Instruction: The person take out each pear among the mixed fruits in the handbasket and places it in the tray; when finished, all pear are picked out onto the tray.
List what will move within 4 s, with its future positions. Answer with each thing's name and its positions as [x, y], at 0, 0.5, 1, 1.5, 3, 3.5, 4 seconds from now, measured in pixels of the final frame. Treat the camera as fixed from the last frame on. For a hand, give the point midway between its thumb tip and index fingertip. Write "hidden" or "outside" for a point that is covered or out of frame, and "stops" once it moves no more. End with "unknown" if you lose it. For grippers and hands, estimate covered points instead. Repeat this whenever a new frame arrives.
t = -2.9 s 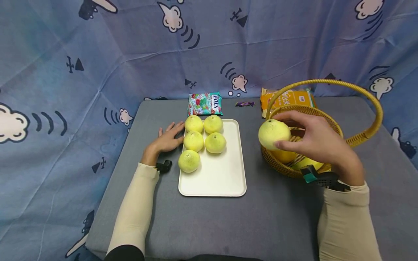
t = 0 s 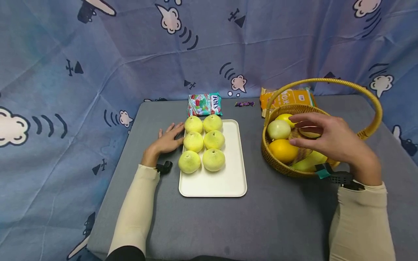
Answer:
yellow-green pear: [278, 130] [278, 130] [278, 130] [279, 130] [246, 158] [213, 174] [200, 184]
right hand: [295, 132] [291, 127] [281, 131] [281, 131] [252, 157] [220, 173] [205, 183]

